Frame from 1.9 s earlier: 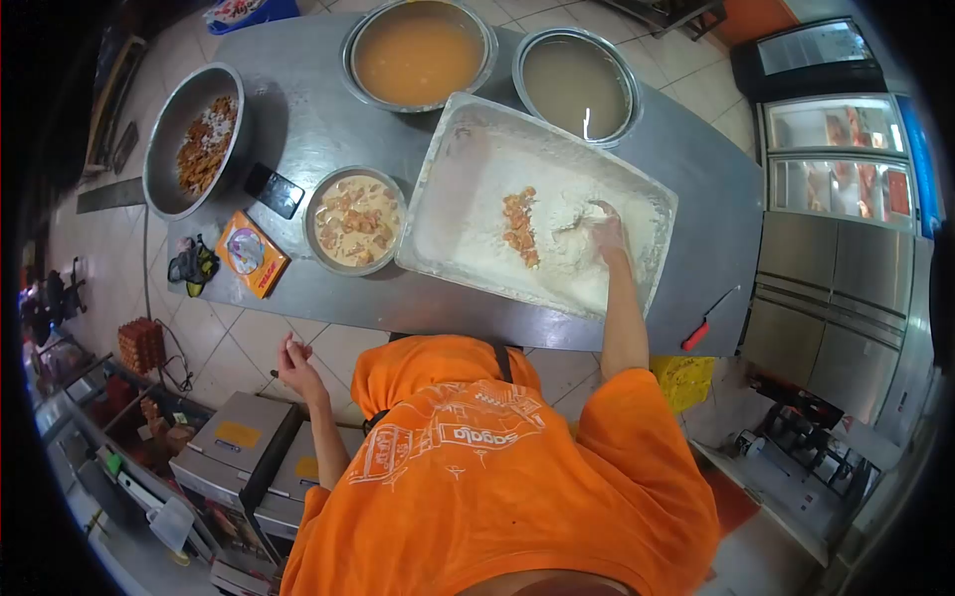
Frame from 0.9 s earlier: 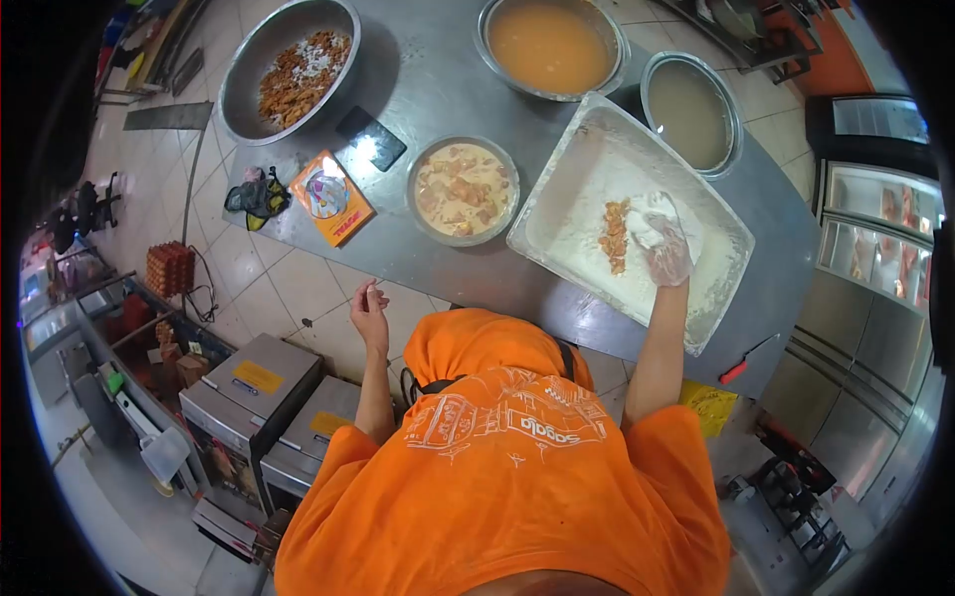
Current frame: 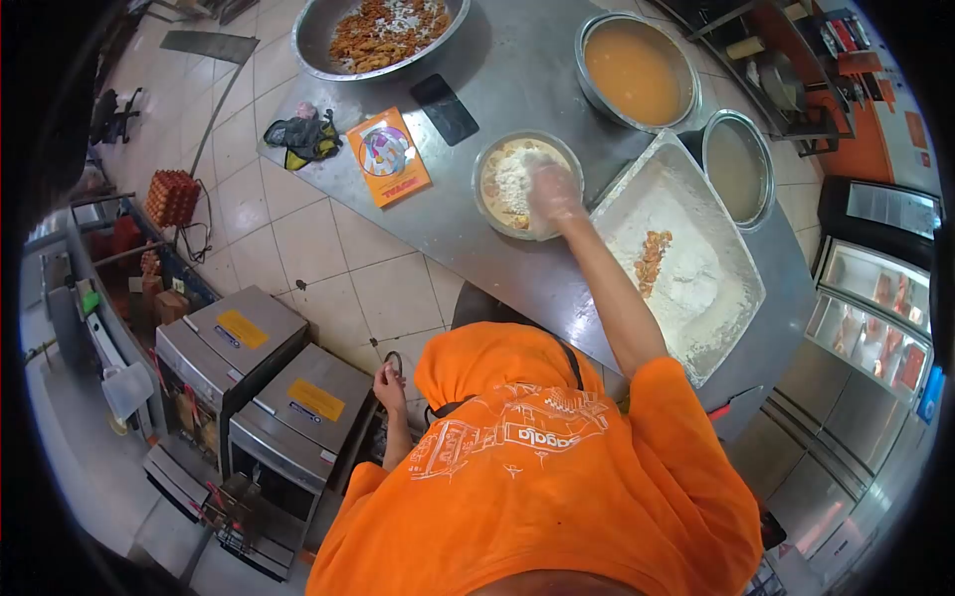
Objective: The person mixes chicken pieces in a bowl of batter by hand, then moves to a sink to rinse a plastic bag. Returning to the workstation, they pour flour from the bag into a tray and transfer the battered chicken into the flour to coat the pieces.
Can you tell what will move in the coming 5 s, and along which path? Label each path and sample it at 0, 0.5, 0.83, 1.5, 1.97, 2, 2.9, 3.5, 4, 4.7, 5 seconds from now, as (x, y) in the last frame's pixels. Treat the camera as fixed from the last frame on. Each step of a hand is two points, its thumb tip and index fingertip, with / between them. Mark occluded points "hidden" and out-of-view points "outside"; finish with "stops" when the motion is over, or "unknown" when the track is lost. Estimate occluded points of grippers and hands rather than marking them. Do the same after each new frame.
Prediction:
left hand: (387, 363)/(390, 359) (391, 372)/(393, 365) (367, 319)/(371, 314) (348, 285)/(354, 283) (349, 280)/(355, 278) unknown
right hand: (535, 183)/(531, 165) (527, 184)/(519, 155) (539, 159)/(537, 161) (521, 177)/(521, 162) (538, 177)/(547, 169) (539, 176)/(548, 167) (524, 197)/(526, 171) (550, 167)/(552, 158) (529, 189)/(532, 179) (546, 183)/(542, 173) (549, 179)/(551, 157)

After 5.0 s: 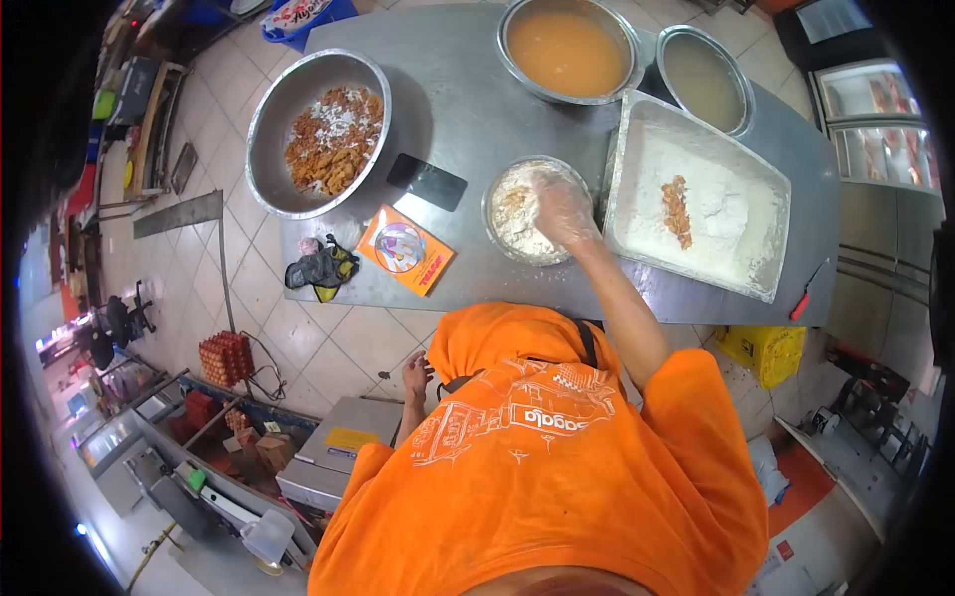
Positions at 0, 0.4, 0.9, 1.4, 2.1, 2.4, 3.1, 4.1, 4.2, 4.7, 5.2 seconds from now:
right hand: (552, 202)/(542, 180) (518, 220)/(520, 211) (554, 218)/(546, 196) (554, 210)/(546, 190) (567, 195)/(558, 182) (556, 198)/(561, 183) (534, 211)/(534, 194) (550, 214)/(541, 206) (555, 204)/(545, 192) (520, 211)/(519, 196) (541, 219)/(537, 191)

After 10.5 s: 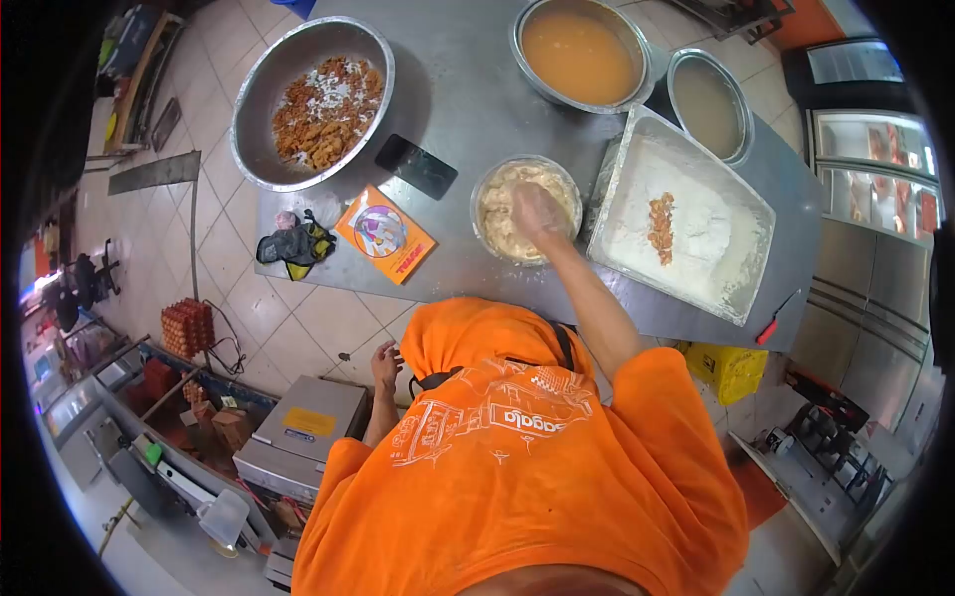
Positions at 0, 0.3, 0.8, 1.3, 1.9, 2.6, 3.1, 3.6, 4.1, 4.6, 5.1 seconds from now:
right hand: (522, 197)/(521, 191) (537, 199)/(534, 185) (529, 198)/(521, 179) (538, 207)/(539, 184) (539, 193)/(534, 189) (523, 205)/(523, 180) (538, 222)/(535, 205) (547, 197)/(545, 195) (502, 211)/(505, 194) (543, 205)/(537, 188) (517, 196)/(516, 189)

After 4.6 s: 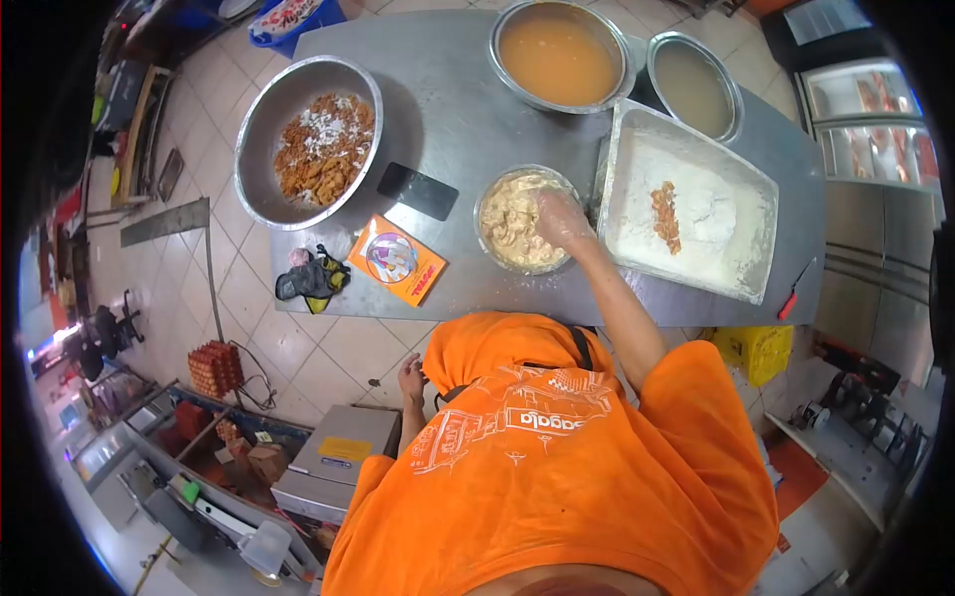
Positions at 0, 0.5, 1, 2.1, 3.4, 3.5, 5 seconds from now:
right hand: (544, 212)/(536, 196) (518, 207)/(516, 200) (535, 233)/(523, 215) (536, 215)/(537, 214) (529, 207)/(531, 193) (523, 210)/(527, 195) (522, 224)/(527, 212)

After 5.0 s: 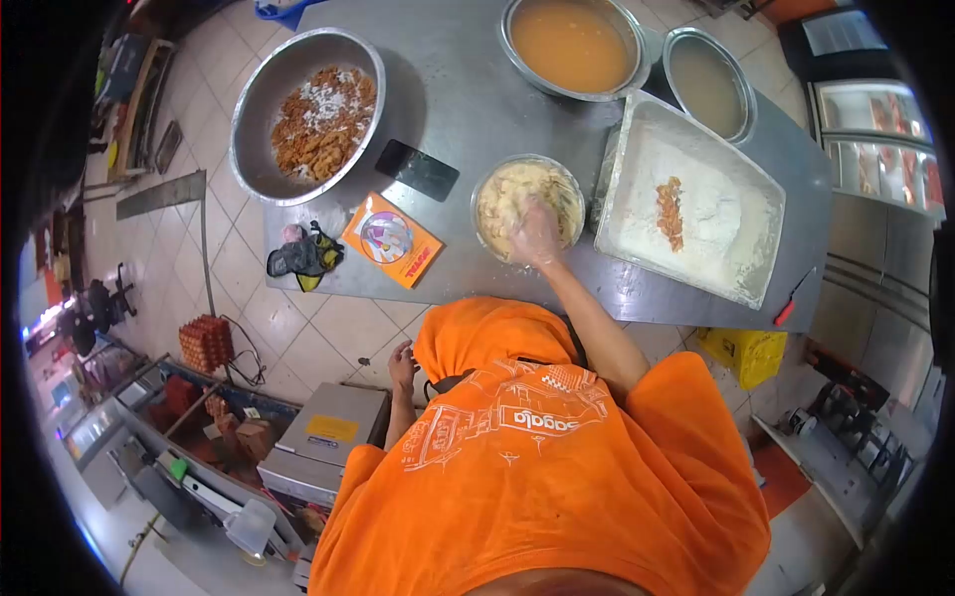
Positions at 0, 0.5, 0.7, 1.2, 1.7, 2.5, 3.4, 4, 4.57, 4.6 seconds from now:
right hand: (524, 210)/(529, 198) (522, 241)/(517, 231) (534, 232)/(529, 227) (555, 204)/(550, 192) (556, 204)/(544, 187) (547, 196)/(545, 177) (528, 210)/(517, 195) (508, 218)/(499, 191) (519, 207)/(515, 194) (520, 205)/(516, 190)

